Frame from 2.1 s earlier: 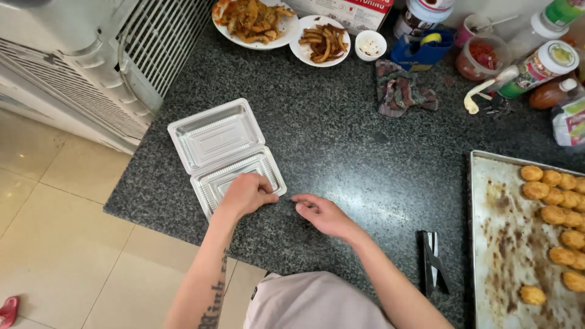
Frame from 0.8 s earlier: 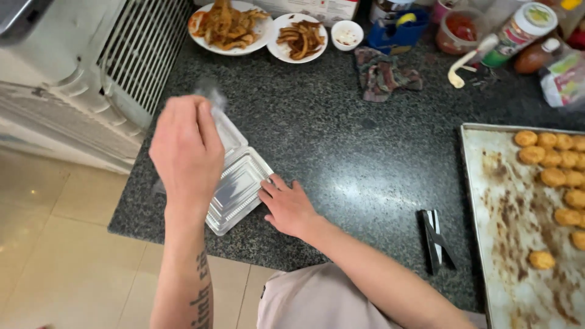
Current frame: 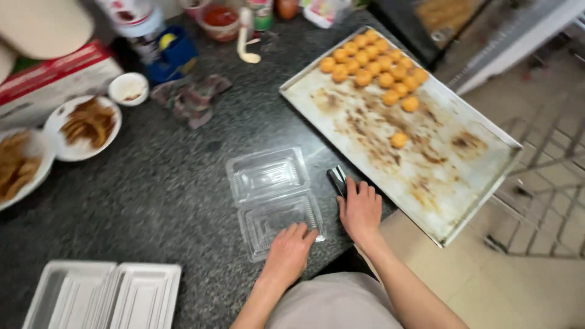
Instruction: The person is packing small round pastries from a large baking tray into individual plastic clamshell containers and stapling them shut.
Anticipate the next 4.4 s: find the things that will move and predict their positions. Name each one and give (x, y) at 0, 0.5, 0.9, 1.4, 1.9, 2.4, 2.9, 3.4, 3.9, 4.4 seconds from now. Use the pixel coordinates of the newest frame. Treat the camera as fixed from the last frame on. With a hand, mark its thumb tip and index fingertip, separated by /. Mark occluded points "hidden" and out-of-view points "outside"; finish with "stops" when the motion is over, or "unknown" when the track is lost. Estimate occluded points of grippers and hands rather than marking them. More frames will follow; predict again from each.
clear plastic clamshell container: (273, 201) (292, 188) (296, 185) stops
small round golden pastry: (327, 65) (327, 65) (327, 65) (327, 65) (319, 75) (309, 88) (272, 179) stops
small round golden pastry: (363, 79) (363, 79) (363, 79) (362, 76) (362, 89) (357, 100) (291, 162) (295, 168) (301, 161) (301, 160)
left hand: (304, 245)/(315, 234) (333, 220)/(340, 213) (345, 170)/(340, 166) (340, 73)/(337, 67) (326, 72)/(328, 59) (316, 93)/(306, 73) (279, 183)/(273, 169) (283, 184)/(277, 172) (342, 147)/(340, 137) (308, 149)/(307, 140)
right hand: (340, 198)/(349, 178) (380, 136)/(387, 125) (363, 80)/(364, 74) (358, 86)/(364, 72) (356, 90)/(361, 87) (351, 105)/(353, 97) (285, 172)/(284, 160) (287, 182)/(292, 168) (394, 99)/(403, 86) (384, 110)/(394, 97)

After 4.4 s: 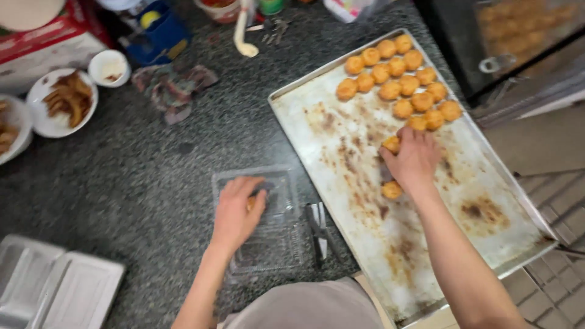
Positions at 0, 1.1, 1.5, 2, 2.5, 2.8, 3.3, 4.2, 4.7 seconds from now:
small round golden pastry: (392, 144) (277, 208) stops
small round golden pastry: (389, 90) (389, 90) (389, 90) (389, 90) (334, 117) (299, 133) (236, 163) (236, 183) (231, 185)
small round golden pastry: (421, 101) (421, 101) (421, 101) (417, 102) (438, 96) (426, 121) (298, 162) (254, 183) (251, 185)
left hand: (262, 193)/(264, 181) (262, 196)/(260, 184) (332, 121)/(332, 112) (362, 85)/(362, 71) (386, 93)/(396, 82) (384, 99)/(396, 79) (238, 167)/(232, 149) (228, 192)/(226, 174) (356, 143)/(364, 126)
right hand: (382, 152)/(400, 139) (298, 184)/(301, 165) (420, 111)/(430, 100) (414, 111)/(424, 98) (433, 97)/(452, 90) (431, 114)/(438, 106) (292, 162)/(300, 148) (253, 190)/(259, 174) (439, 133)/(446, 118)

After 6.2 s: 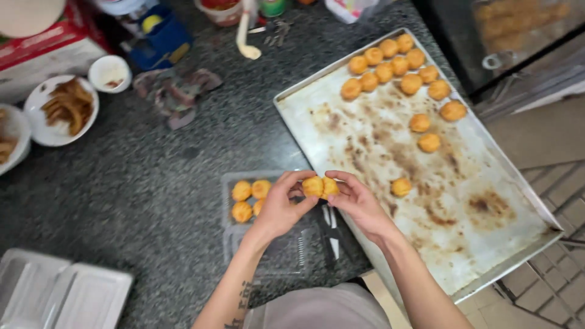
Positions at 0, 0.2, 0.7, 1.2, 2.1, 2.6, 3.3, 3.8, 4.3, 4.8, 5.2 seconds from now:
clear plastic clamshell container: (265, 224) (265, 224) (265, 224) (265, 224) (255, 229) (213, 266) (260, 235) (273, 252) (282, 264) (284, 269) (283, 270)
black stapler: (330, 232) (330, 232) (330, 232) (330, 232) (324, 229) (321, 264) (331, 221) (329, 286) (306, 311) (304, 311) (300, 309)
small round golden pastry: (241, 212) (241, 212) (241, 212) (241, 212) (241, 212) (218, 240) hidden hidden hidden hidden hidden
small round golden pastry: (260, 208) (260, 208) (260, 208) (260, 208) (260, 208) (215, 258) hidden hidden hidden hidden hidden
small round golden pastry: (289, 210) (289, 210) (289, 210) (289, 210) (289, 210) (211, 276) hidden hidden hidden hidden hidden
small round golden pastry: (241, 191) (241, 191) (241, 191) (241, 191) (241, 191) (244, 237) hidden hidden hidden hidden hidden
small round golden pastry: (261, 189) (261, 189) (261, 189) (261, 189) (261, 189) (242, 255) hidden hidden hidden hidden hidden
small round golden pastry: (313, 186) (293, 191) (281, 186) (275, 190) (274, 199) (229, 277) hidden hidden hidden hidden hidden
small round golden pastry: (329, 188) (310, 191) (297, 184) (288, 188) (288, 202) (225, 294) hidden hidden hidden hidden hidden
left hand: (319, 200)/(314, 173) (293, 205)/(291, 178) (276, 198)/(278, 169) (265, 202)/(266, 185) (243, 304)/(246, 298) (154, 281)/(124, 263) (258, 251)/(256, 221) (267, 273)/(272, 244) (277, 289)/(285, 258) (278, 298)/(287, 266) (277, 299)/(286, 267)
right hand: (326, 198)/(327, 173) (307, 205)/(305, 178) (298, 196)/(295, 174) (292, 200)/(291, 183) (316, 245)/(339, 228) (332, 254)/(311, 252) (346, 214)/(318, 217) (343, 275)/(318, 291) (313, 306)/outside (313, 311)/outside (307, 308)/outside

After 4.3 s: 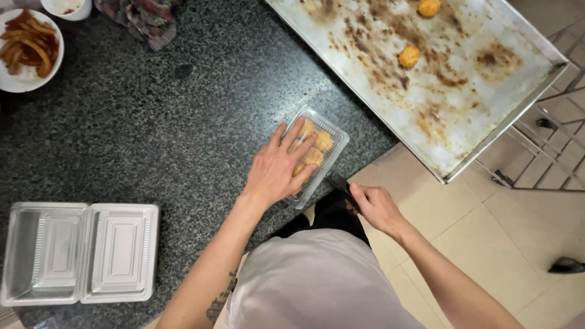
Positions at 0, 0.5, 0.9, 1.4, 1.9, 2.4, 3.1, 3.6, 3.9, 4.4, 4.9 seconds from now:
clear plastic clamshell container: (311, 157) (314, 159) (314, 160) (314, 160) (309, 155) (295, 130) (295, 131) (297, 130) (297, 130) (276, 172) (270, 172)
black stapler: (346, 192) (343, 192) (338, 191) (338, 192) (340, 189) (354, 191) (331, 188) (327, 186) (332, 192) (385, 178) (371, 188)
small round golden pastry: hidden hidden hidden hidden hidden (267, 122) (267, 127) (268, 126) (270, 125) (291, 148) hidden
small round golden pastry: hidden hidden hidden hidden hidden (284, 138) (285, 140) (286, 139) (286, 138) (272, 162) hidden
small round golden pastry: hidden hidden hidden hidden hidden (300, 157) (303, 158) (303, 157) (302, 157) (250, 174) (245, 166)
small round golden pastry: hidden hidden hidden hidden hidden (282, 107) (282, 112) (283, 111) (291, 131) (304, 166) (298, 177)
small round golden pastry: hidden hidden hidden hidden hidden (297, 121) (297, 122) (298, 122) (300, 122) (287, 178) (279, 184)
small round golden pastry: hidden hidden hidden hidden hidden (309, 135) (310, 137) (311, 136) (311, 136) (269, 187) hidden
small round golden pastry: hidden hidden hidden hidden hidden (319, 146) (320, 146) (322, 145) (321, 147) (256, 195) (241, 184)
left hand: (316, 167)/(316, 137) (319, 172)/(321, 142) (319, 173)/(320, 143) (318, 172)/(320, 143) (317, 164)/(312, 135) (305, 181)/(298, 180) (310, 178)/(313, 183) (311, 178)/(312, 183) (308, 178)/(308, 183) (220, 176)/(217, 173) (305, 140)/(301, 146)
right hand: (352, 183)/(352, 209) (353, 186)/(352, 208) (346, 185)/(351, 210) (346, 186)/(351, 210) (345, 181)/(349, 203) (362, 178)/(351, 211) (338, 179)/(341, 207) (334, 180)/(341, 208) (339, 187)/(346, 209) (371, 171)/(358, 180) (358, 179)/(356, 190)

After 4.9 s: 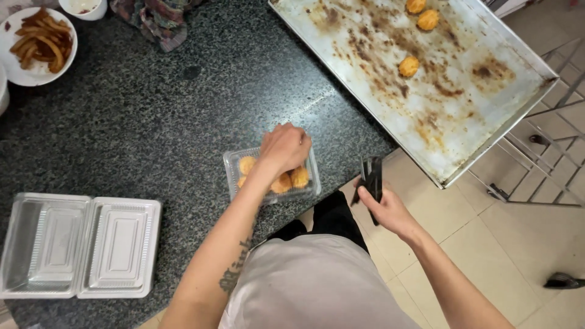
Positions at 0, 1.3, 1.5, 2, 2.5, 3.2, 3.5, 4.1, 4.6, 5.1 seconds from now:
clear plastic clamshell container: (272, 172) (266, 183) (265, 182) (264, 184) (265, 183) (315, 184) (476, 225) outside outside outside
black stapler: (371, 187) (329, 195) (327, 195) (345, 197) (317, 143) (325, 140) stops
small round golden pastry: hidden hidden hidden hidden (294, 181) (423, 230) (490, 256) outside outside outside
small round golden pastry: hidden hidden hidden hidden (272, 174) (330, 178) (491, 226) outside outside outside
small round golden pastry: (248, 165) (253, 163) (253, 162) (245, 162) (248, 163) (316, 152) (493, 193) outside outside outside
small round golden pastry: (300, 177) (288, 203) (287, 203) (284, 202) (287, 201) (324, 215) (462, 255) outside outside outside
small round golden pastry: (281, 184) (273, 199) (273, 199) (269, 197) (266, 195) (311, 194) (464, 228) outside outside outside
small round golden pastry: hidden (249, 183) (249, 183) (250, 184) (250, 185) (302, 173) (469, 205) outside outside outside
small round golden pastry: (243, 183) (239, 180) (238, 179) (234, 181) (236, 181) (294, 160) (474, 189) outside outside outside
left hand: (308, 140)/(303, 147) (318, 178)/(313, 183) (318, 177)/(314, 182) (303, 158)/(302, 146) (241, 207)/(243, 209) (297, 190)/(292, 194) (437, 210)/(431, 212) outside outside outside
right hand: (358, 180)/(356, 191) (333, 187)/(344, 209) (332, 187)/(342, 210) (342, 190)/(347, 205) (312, 154)/(326, 136) (342, 187)/(352, 182) (516, 245)/(508, 223) outside outside outside

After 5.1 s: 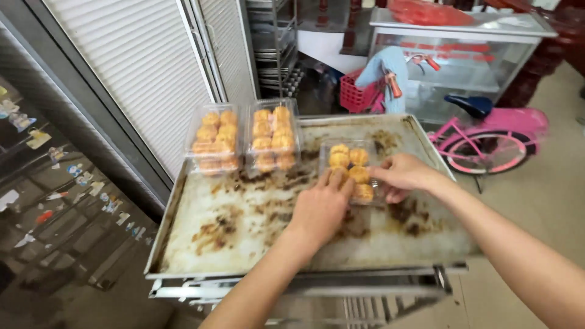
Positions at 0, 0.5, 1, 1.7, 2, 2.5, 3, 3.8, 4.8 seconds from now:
clear plastic clamshell container: (350, 172) (331, 136) (328, 136) hidden hidden hidden hidden hidden hidden
small round golden pastry: (363, 193) (345, 153) (342, 152) hidden hidden hidden hidden hidden hidden
small round golden pastry: (359, 174) (338, 139) (337, 141) hidden hidden hidden hidden hidden hidden
small round golden pastry: (358, 156) (336, 124) (334, 126) hidden hidden hidden hidden hidden hidden
small round golden pastry: (337, 286) (328, 210) (321, 152) hidden hidden hidden hidden hidden hidden
small round golden pastry: (339, 173) (330, 158) (319, 140) hidden hidden hidden hidden hidden hidden
small round golden pastry: (339, 160) (321, 129) (318, 128) hidden hidden hidden hidden hidden hidden
small round golden pastry: (339, 151) (320, 120) (318, 120) hidden hidden hidden hidden hidden hidden
left hand: (346, 203)/(351, 181) (329, 160)/(332, 146) (339, 194)/(349, 161) outside outside unknown
right hand: (363, 170)/(380, 177) (340, 133)/(355, 138) (360, 141)/(377, 155) outside outside unknown

